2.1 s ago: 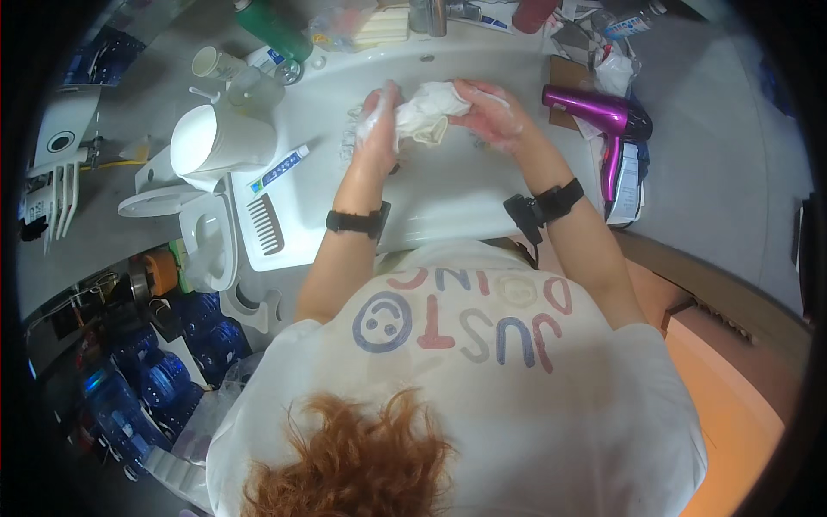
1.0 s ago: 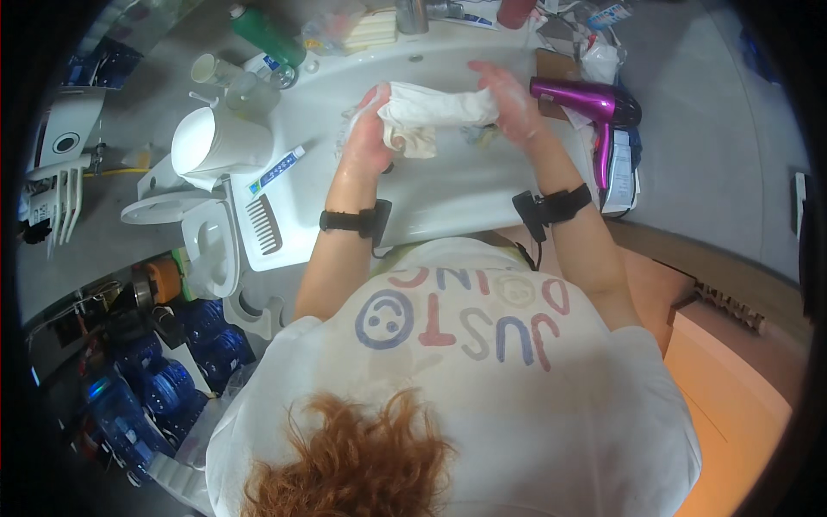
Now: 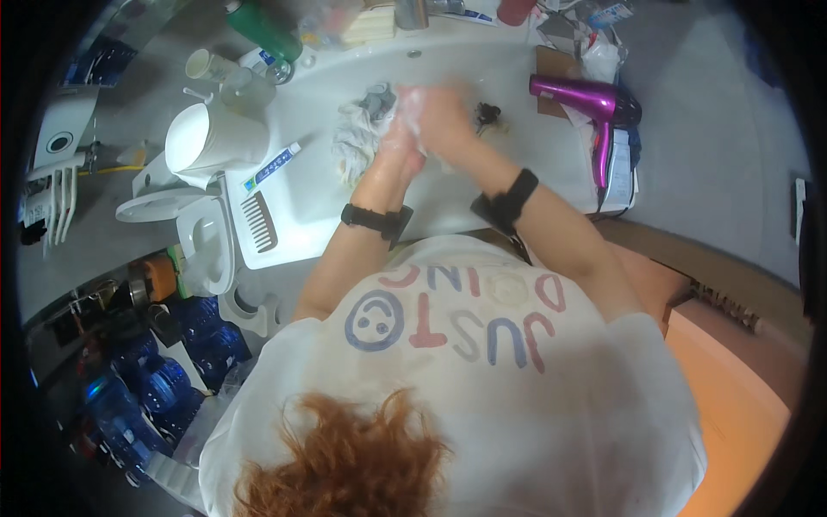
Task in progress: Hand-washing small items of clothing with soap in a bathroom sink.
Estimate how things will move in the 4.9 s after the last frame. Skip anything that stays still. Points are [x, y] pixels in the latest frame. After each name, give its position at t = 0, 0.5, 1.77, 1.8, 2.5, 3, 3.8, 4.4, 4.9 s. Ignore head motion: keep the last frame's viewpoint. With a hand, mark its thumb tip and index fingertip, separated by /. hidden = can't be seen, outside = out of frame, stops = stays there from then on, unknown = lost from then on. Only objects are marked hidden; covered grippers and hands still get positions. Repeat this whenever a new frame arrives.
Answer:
cream-white sock: [417, 105] [408, 105] [427, 121] [430, 123] [420, 141] [418, 108] [420, 127] hidden hidden
left hand: [408, 90]/[431, 91] [396, 77]/[406, 81] [400, 83]/[421, 89] [411, 83]/[430, 91] [404, 85]/[425, 91] [380, 74]/[398, 82] [400, 83]/[417, 86] stops
right hand: [410, 108]/[410, 97] [448, 75]/[462, 62] [407, 94]/[407, 91] [417, 90]/[415, 88] [403, 104]/[393, 89] [433, 79]/[429, 89] [406, 99]/[414, 97] [401, 107]/[403, 102] [399, 112]/[392, 104]

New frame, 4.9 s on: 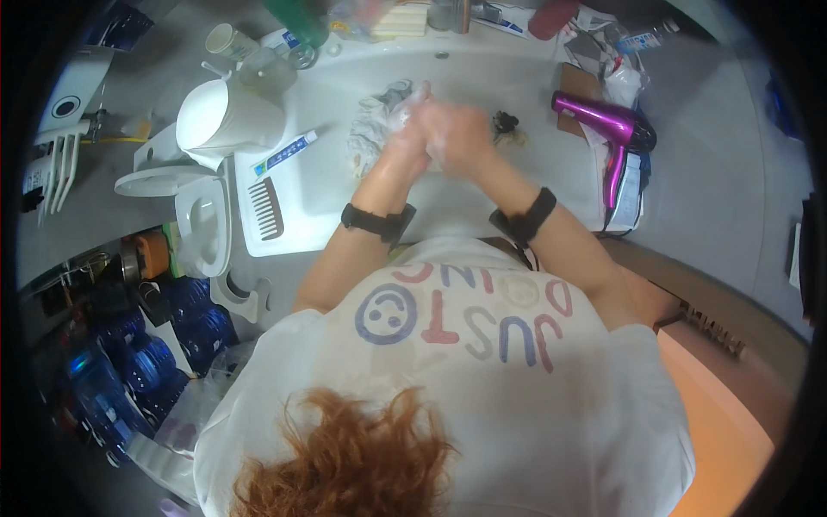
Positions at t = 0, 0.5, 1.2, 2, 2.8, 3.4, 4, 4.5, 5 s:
cream-white sock: hidden hidden [442, 132] [465, 102] [450, 137] [427, 115] [445, 123] [432, 114] [432, 101]
left hand: [424, 87]/[439, 93] [429, 93]/[448, 96] [435, 93]/[450, 98] [442, 111]/[450, 111] [432, 96]/[450, 106] [399, 102]/[410, 101] [434, 111]/[449, 116] [374, 93]/[393, 101] [378, 104]/[381, 100]
right hand: [426, 117]/[418, 107] [428, 112]/[420, 99] [437, 96]/[434, 89] [535, 34]/[517, 50] [458, 70]/[458, 86] [434, 105]/[437, 101] [436, 93]/[446, 95] [467, 103]/[479, 114] [483, 83]/[482, 80]

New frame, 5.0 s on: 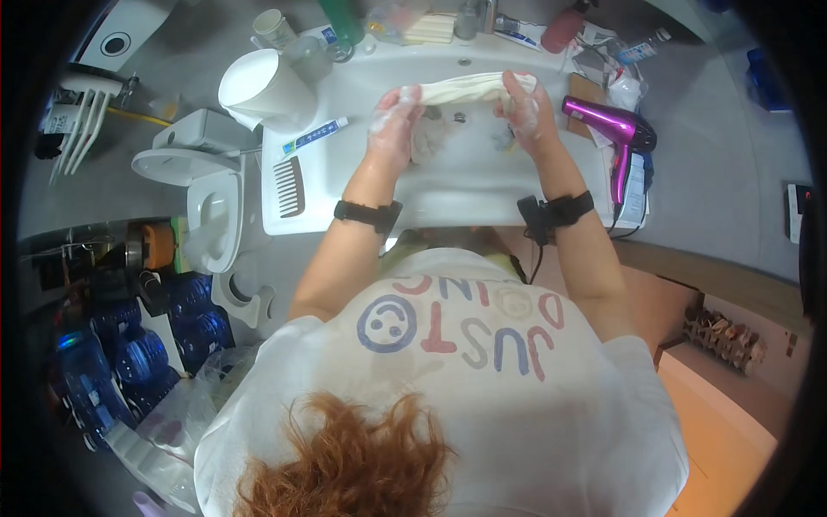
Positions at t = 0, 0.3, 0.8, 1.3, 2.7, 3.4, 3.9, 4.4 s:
cream-white sock: [460, 89] [443, 110] [449, 144] [443, 105] [481, 89] [454, 127] [456, 130] [458, 133]
left hand: [413, 88]/[413, 88] [401, 87]/[425, 92] [434, 111]/[451, 112] [408, 86]/[433, 82] [461, 87]/[456, 91] [434, 78]/[455, 79] [439, 82]/[453, 86] [443, 85]/[459, 91]
right hand: [505, 74]/[503, 75] [465, 92]/[471, 86] [440, 113]/[444, 112] [465, 92]/[473, 99] [496, 72]/[486, 74] [430, 87]/[434, 84] [434, 92]/[432, 84] [436, 89]/[444, 99]

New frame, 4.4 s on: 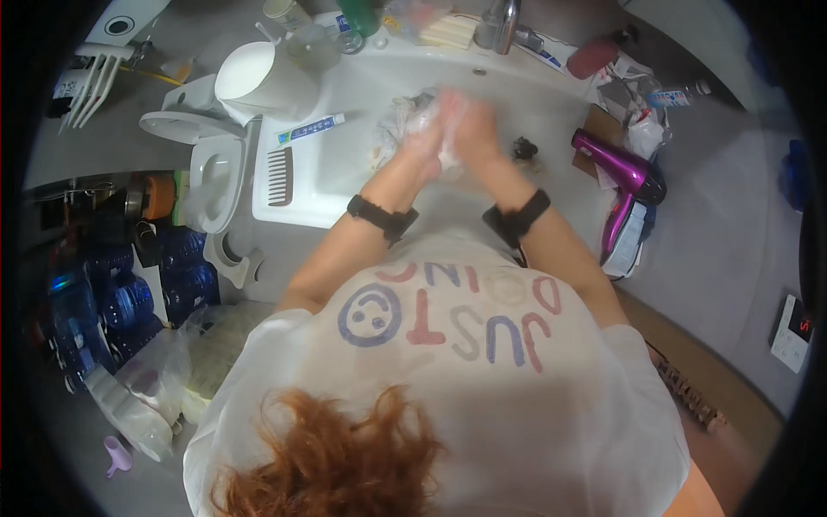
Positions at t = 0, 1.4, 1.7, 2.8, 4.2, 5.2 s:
cream-white sock: [448, 155] hidden [401, 137] [373, 135] stops
pale blue sock with dark patch: [525, 153] [525, 153] [525, 153] [449, 135] [422, 123] [420, 101]
left hand: [444, 99]/[462, 106] [429, 117]/[440, 118] [422, 104]/[431, 109] [435, 100]/[457, 108] [416, 101]/[436, 106] [383, 95]/[388, 85]
right hand: [432, 105]/[441, 116] [412, 129]/[418, 123] [414, 119]/[417, 114] [441, 125]/[446, 114] [430, 114]/[430, 106] [445, 103]/[444, 94]

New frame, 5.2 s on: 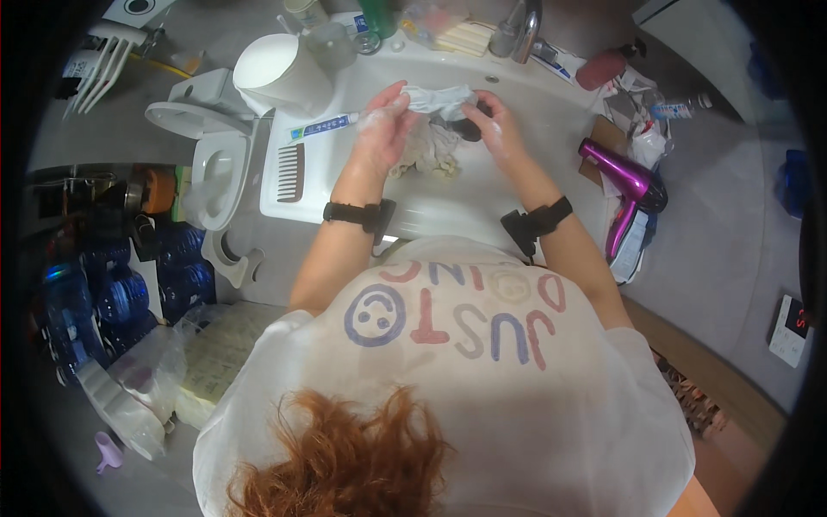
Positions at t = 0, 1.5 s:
pale blue sock with dark patch: [442, 103] [458, 140]
left hand: [405, 96]/[409, 86] [442, 109]/[468, 116]

